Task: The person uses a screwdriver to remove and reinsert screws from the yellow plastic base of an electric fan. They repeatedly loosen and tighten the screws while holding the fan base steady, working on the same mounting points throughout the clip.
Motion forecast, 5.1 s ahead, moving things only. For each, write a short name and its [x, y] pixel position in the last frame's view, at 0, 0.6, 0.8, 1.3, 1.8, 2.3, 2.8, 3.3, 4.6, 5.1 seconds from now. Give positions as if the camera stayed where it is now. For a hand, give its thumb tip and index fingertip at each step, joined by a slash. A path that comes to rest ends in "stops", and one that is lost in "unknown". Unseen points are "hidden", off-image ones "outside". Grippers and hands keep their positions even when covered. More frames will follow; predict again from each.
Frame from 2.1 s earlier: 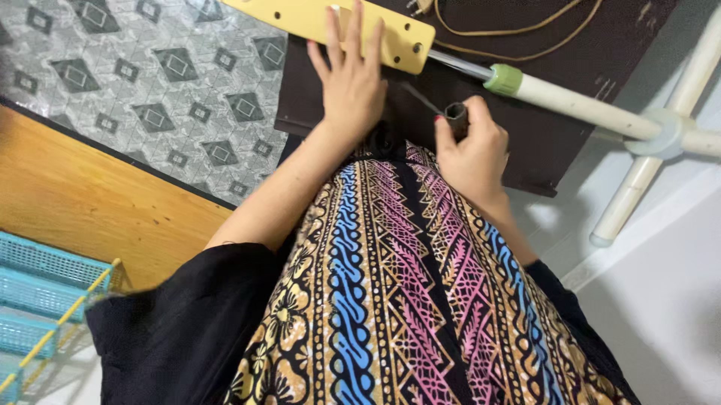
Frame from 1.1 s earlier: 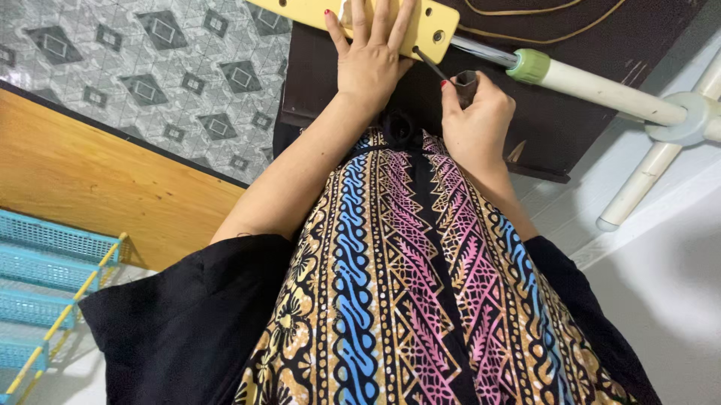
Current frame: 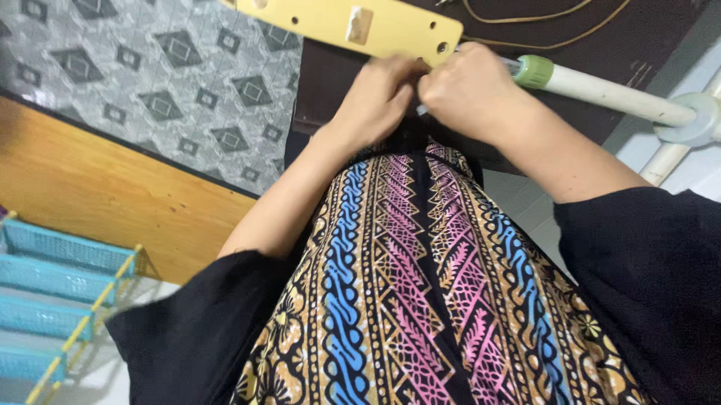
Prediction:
T-shaped screwdriver with dark socket handle: [424, 99] [437, 80] [451, 54] [432, 45] [432, 62] [431, 34] [434, 32] [421, 24] hidden hidden
left hand: [407, 87]/[426, 65] [419, 77]/[423, 99] [411, 78]/[419, 95] [404, 61]/[413, 42] [408, 57]/[410, 42] [432, 81]/[426, 65] [399, 4]/outside [394, 35]/outside [368, 81]/[369, 56] [380, 54]/[380, 32]
right hand: [434, 90]/[443, 94] [438, 66]/[453, 58] [454, 75]/[471, 70] [455, 66]/[458, 54] [457, 68]/[455, 31] [426, 49]/[450, 41] [445, 49]/[440, 22] [443, 24]/[436, 12] unknown

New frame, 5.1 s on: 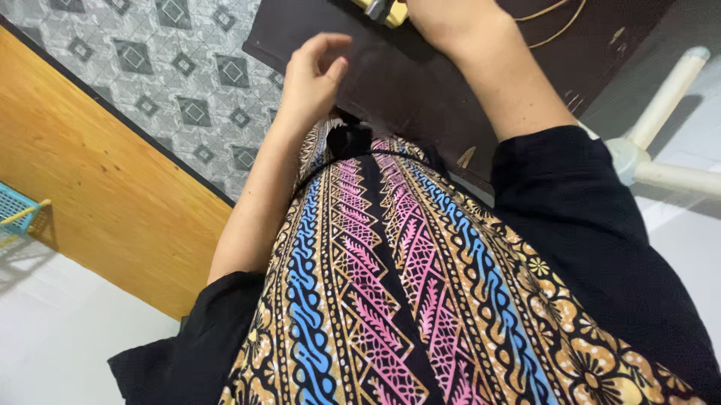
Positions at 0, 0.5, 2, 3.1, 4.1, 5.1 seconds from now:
T-shaped screwdriver with dark socket handle: hidden [374, 6] [413, 25] [411, 18] [400, 19] [391, 23]
left hand: [343, 62]/[345, 43] [358, 22]/outside [388, 31]/[374, 31] [400, 74]/[405, 31] [372, 57]/outside [385, 34]/[388, 4]

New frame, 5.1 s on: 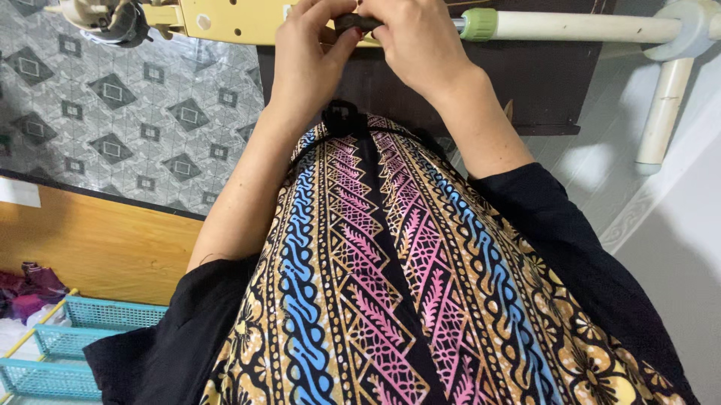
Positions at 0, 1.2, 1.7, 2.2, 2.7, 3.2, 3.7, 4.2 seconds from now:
T-shaped screwdriver with dark socket handle: [357, 23] [366, 12] [360, 17] [362, 26] [369, 3] [368, 23] [365, 7] [362, 9]
left hand: [357, 34]/[348, 5] [361, 27]/[355, 14] [374, 54]/outside [355, 36]/[353, 10] [362, 65]/[348, 9] [356, 31]/[356, 12] [373, 48]/outside [356, 32]/[346, 17]

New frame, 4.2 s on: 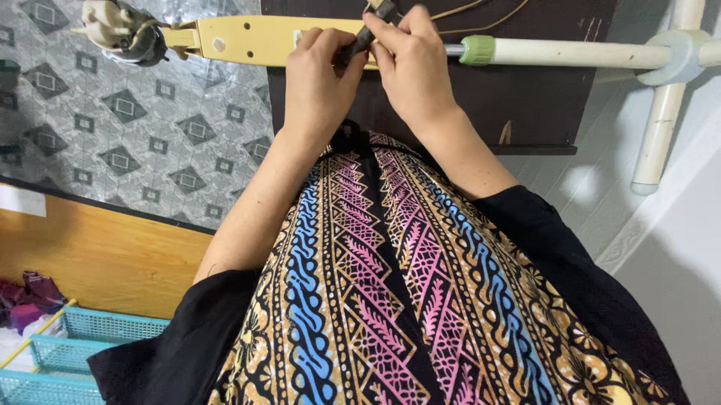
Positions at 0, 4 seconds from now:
T-shaped screwdriver with dark socket handle: [366, 36] outside
yellow and white standing fan: [473, 51] outside
left hand: [361, 57]/[352, 43] outside
right hand: [373, 43]/[368, 18] outside

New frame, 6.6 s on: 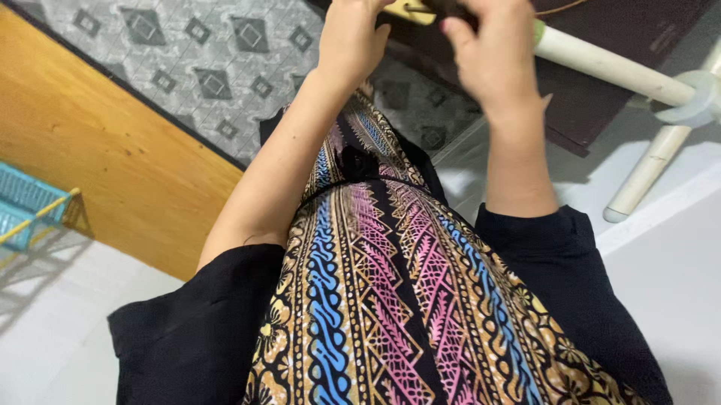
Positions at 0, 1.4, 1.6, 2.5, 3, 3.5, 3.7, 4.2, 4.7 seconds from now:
T-shaped screwdriver with dark socket handle: [444, 10] [450, 11] [440, 6] [520, 3] [533, 20] [530, 27] [526, 28] [500, 1] [531, 7]
small brass-colored screw: hidden hidden hidden hidden hidden [400, 15] [409, 22] [433, 62] [477, 88]
yellow and white standing fan: [539, 37] [586, 47] stops
left hand: [385, 31]/[387, 2] [388, 16]/[389, 8] [388, 15]/[387, 5] [380, 19]/[386, 10] [393, 13]/[386, 10] [397, 8]/[399, 12] [400, 13]/[403, 15] [424, 57]/[432, 51] [466, 85]/[478, 74]
right hand: [444, 25]/[452, 0] [435, 39]/[418, 14] [426, 47]/[415, 34] [486, 34]/[490, 6] [486, 45]/[493, 19] [481, 46]/[497, 33] [487, 37]/[508, 19] [487, 5]/outside [512, 2]/outside

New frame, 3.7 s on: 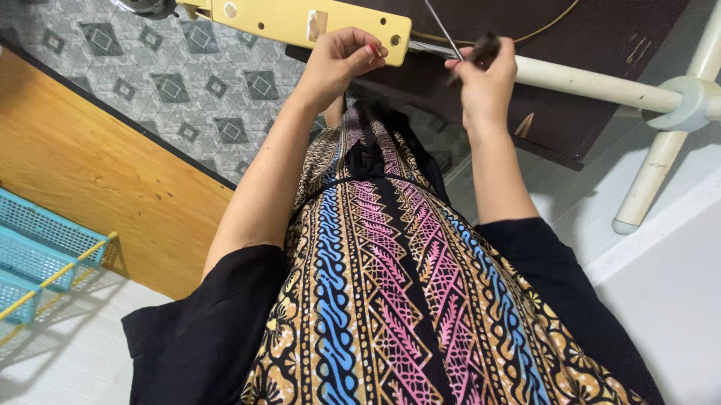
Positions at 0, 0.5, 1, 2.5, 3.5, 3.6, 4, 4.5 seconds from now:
T-shaped screwdriver with dark socket handle: [471, 56] [466, 30] [465, 39] stops
small brass-colored screw: [382, 54] [395, 90] [426, 112] [448, 137] [445, 135] [445, 135] [440, 136] [367, 109]
left hand: [372, 47]/[376, 48] [386, 85]/[395, 80] [415, 110]/[426, 99] [434, 139]/[443, 132] [431, 132]/[442, 133] [430, 131]/[441, 132] [422, 132]/[434, 134] [358, 90]/[363, 79]
right hand: [461, 62]/[479, 45] [467, 31]/[474, 20] [477, 30]/[478, 24] [439, 147]/[451, 145] [461, 144]/[474, 139] [461, 142]/[474, 137] [430, 141]/[447, 122] [495, 88]/[494, 91]

